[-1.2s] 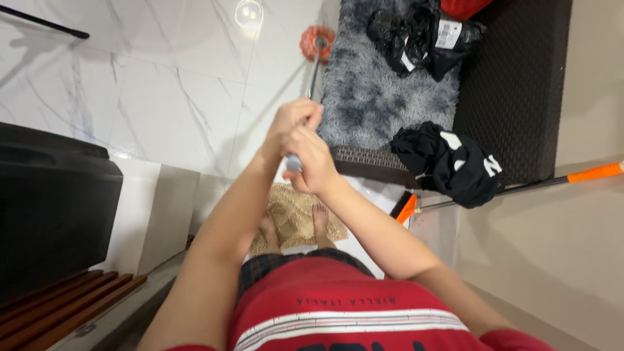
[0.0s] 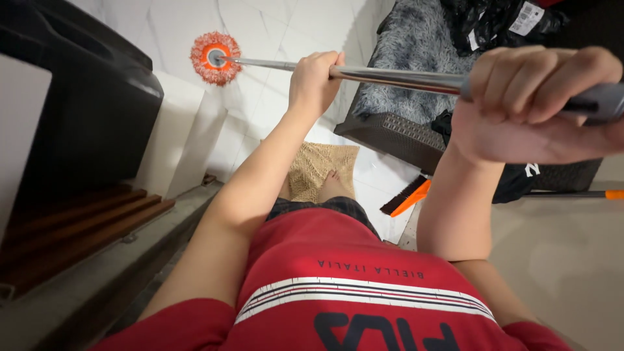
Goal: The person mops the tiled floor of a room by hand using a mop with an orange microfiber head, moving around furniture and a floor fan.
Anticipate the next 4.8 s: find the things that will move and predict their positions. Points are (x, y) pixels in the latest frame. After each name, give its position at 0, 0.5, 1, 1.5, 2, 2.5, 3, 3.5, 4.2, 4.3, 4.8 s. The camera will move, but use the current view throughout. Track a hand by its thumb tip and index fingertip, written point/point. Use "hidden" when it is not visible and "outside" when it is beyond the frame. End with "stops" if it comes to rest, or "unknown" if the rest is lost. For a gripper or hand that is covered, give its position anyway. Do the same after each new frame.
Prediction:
mop with orange microfiber head: (341, 72) (342, 13) outside outside outside outside outside outside outside outside outside
left hand: (344, 58)/(333, 74) (337, 13)/(328, 26) outside outside outside outside outside outside outside outside outside
right hand: outside/(540, 115) outside/(534, 2) outside outside outside outside outside outside outside outside outside

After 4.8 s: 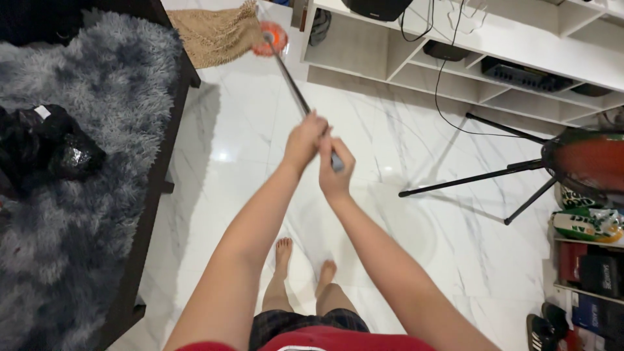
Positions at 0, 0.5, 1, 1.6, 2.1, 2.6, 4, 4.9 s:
mop with orange microfiber head: (300, 100) (325, 161) (324, 160) (302, 173) (369, 165) (378, 146) outside outside
left hand: (327, 131)/(323, 133) (378, 186)/(371, 197) (378, 167)/(372, 176) (357, 172)/(352, 182) (418, 180)/(413, 181) (411, 161)/(400, 165) outside outside
right hand: (325, 143)/(319, 148) (397, 216)/(396, 234) (425, 191)/(412, 208) (387, 191)/(384, 208) (488, 217)/(453, 217) (447, 189)/(434, 200) outside outside

